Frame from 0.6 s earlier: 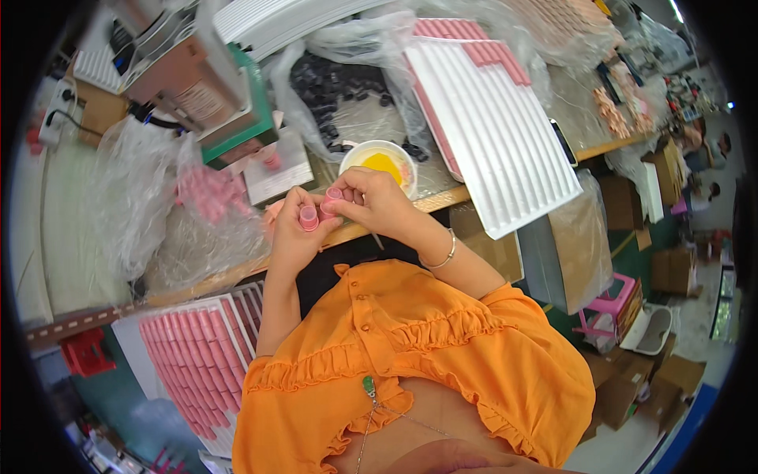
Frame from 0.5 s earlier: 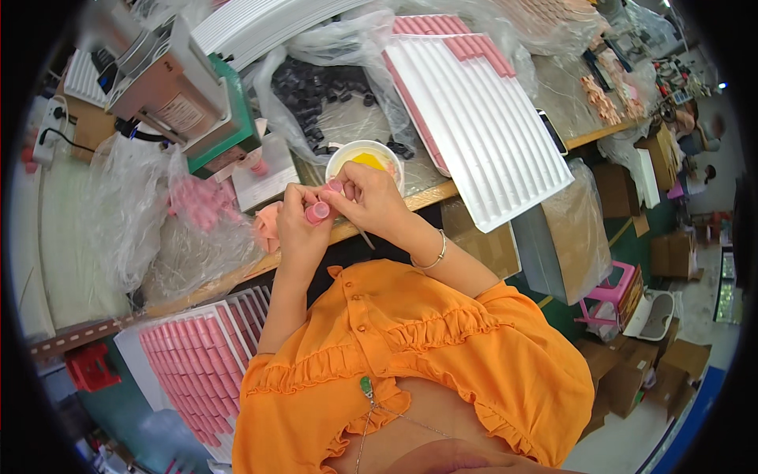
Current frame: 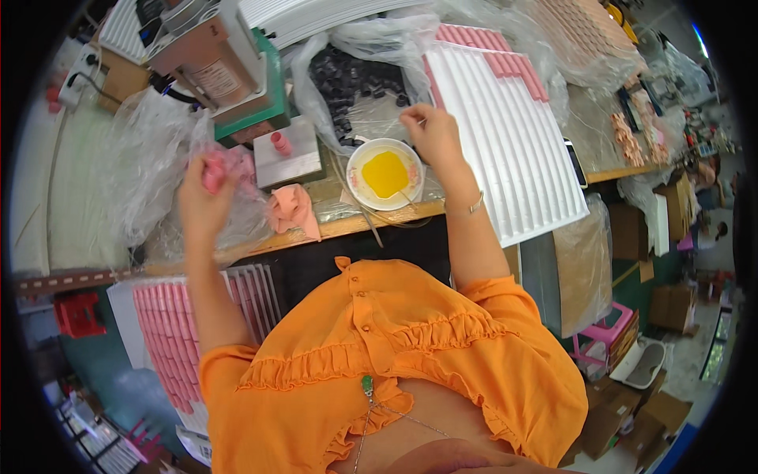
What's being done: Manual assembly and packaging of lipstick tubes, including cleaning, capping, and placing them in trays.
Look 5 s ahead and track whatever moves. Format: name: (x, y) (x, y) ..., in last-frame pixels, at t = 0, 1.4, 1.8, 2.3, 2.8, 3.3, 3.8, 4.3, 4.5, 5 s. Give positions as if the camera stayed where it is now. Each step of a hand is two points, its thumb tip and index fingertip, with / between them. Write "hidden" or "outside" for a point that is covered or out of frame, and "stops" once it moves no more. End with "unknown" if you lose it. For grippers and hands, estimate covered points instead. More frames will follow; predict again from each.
bunch of pink lipstick tubes: (213, 173) (312, 191) (349, 176) (315, 172) (324, 201) (269, 152) (268, 203) (314, 263) (275, 327) (183, 414)
small black plastic insert: hidden (376, 177) (371, 162) (337, 159) hidden hidden hidden hidden hidden hidden
pink lipstick cap: hidden hidden hidden (503, 69) (352, 185) (305, 132) (290, 187) hidden hidden hidden
left hand: (228, 177)/(218, 165) (334, 198)/(318, 181) (363, 180)/(352, 163) (332, 176)/(320, 160) (325, 197)/(326, 182) (279, 153)/(265, 141) (289, 205)/(271, 192) (316, 258)/(307, 247) (271, 337)/(266, 325) (182, 416)/(179, 414)
right hand: (401, 122)/(404, 114) (380, 185)/(385, 180) (406, 137)/(413, 123) (496, 69)/(508, 72) (358, 190)/(350, 164) (304, 148)/(310, 136) (307, 190)/(306, 154) (313, 230)/(334, 228) (291, 300)/(308, 290) (299, 354)/(301, 342)

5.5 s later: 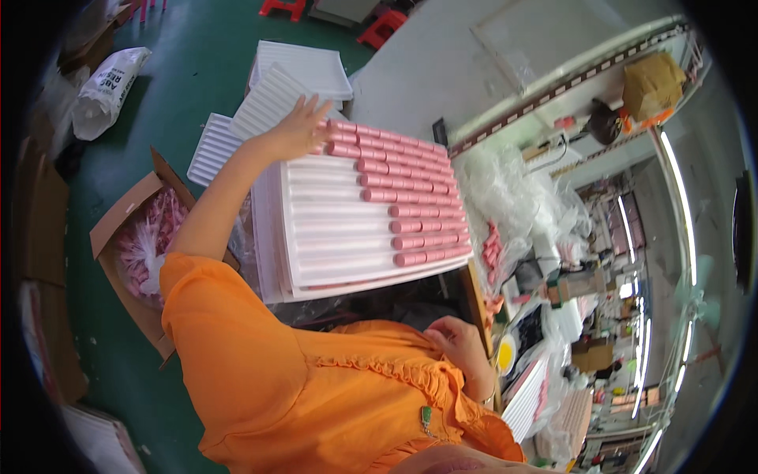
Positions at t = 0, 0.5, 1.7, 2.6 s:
white grooved plastic tray: (525, 401) (525, 401) (514, 412) (528, 395)
left hand: (328, 152)/(327, 119) (274, 76)/(273, 74) (511, 384)/(511, 366) (554, 378)/(556, 372)
right hand: (429, 334)/(436, 330) (455, 337)/(457, 336) (495, 457)/(503, 464) (501, 436)/(499, 444)

